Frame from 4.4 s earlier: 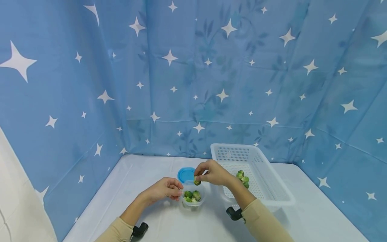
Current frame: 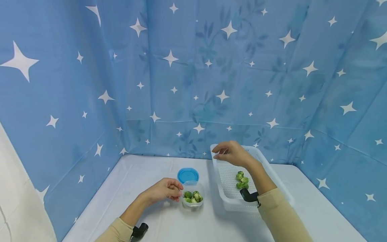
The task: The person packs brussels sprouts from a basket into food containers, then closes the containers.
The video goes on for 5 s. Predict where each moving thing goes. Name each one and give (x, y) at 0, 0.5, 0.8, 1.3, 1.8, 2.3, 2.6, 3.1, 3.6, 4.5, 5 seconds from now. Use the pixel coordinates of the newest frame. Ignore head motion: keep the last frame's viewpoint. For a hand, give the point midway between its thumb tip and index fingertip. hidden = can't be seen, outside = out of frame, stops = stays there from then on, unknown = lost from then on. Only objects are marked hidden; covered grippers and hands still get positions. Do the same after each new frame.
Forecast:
brussels sprout: (245, 180) (245, 180) (245, 180) (245, 180) (245, 180) (245, 180) (245, 180) (246, 180) (246, 180) (237, 169) (227, 159)
brussels sprout: (239, 177) (239, 177) (239, 177) (239, 177) (239, 177) (239, 177) (239, 177) (240, 178) (229, 177) stops
right hand: (216, 156) (226, 155) (230, 156) (234, 161) (239, 169) (244, 176) (244, 177) (246, 179) (248, 180) (239, 167) (227, 157)

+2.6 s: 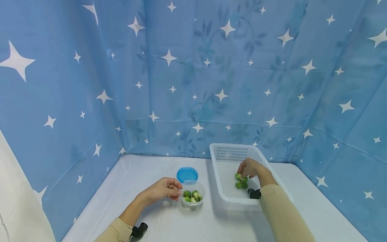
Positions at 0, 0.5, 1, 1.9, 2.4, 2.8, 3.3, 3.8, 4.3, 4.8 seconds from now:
brussels sprout: (244, 179) (245, 179) (245, 179) (237, 168) (226, 158) (215, 154) (202, 161) (197, 169) (196, 180) (196, 184)
brussels sprout: (238, 176) (239, 177) (228, 176) stops
right hand: (244, 176) (245, 178) (247, 179) (238, 167) (226, 156) (215, 153) (203, 160) (197, 169) (195, 180) (195, 186)

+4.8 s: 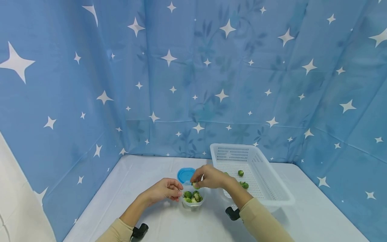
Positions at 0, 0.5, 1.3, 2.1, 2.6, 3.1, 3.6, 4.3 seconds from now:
right hand: (195, 186) (196, 190) (195, 190) (191, 189) (194, 190) (192, 192) (194, 175) (219, 153)

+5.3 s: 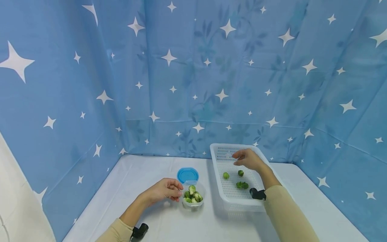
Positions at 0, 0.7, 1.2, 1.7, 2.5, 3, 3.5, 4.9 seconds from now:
brussels sprout: (245, 186) (245, 186) (245, 186) (245, 185) (245, 184) (241, 176) (228, 162) (198, 167)
right hand: (236, 161) (241, 176) (243, 182) (246, 184) (247, 183) (244, 176) (229, 162) (199, 168)

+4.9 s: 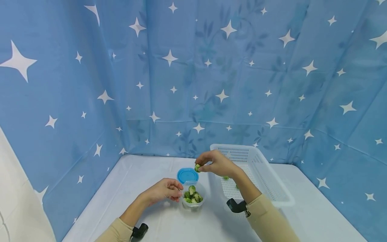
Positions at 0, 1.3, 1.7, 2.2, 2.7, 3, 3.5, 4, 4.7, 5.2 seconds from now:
brussels sprout: (198, 167) (197, 185) (197, 189) stops
right hand: (199, 169) (198, 187) (199, 190) (200, 192) (200, 193) (199, 193) (199, 193) (197, 187) (206, 159) (221, 153)

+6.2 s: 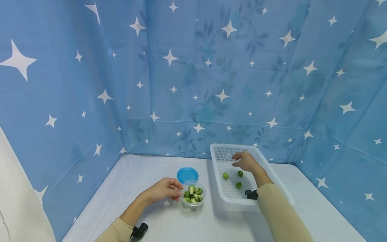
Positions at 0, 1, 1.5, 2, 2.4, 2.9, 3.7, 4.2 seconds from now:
brussels sprout: (240, 173) (240, 173) (240, 177) (240, 178) (238, 174) (233, 167) (215, 154) (207, 156)
right hand: (235, 162) (242, 173) (243, 177) (242, 179) (240, 174) (234, 167) (217, 154) (209, 157)

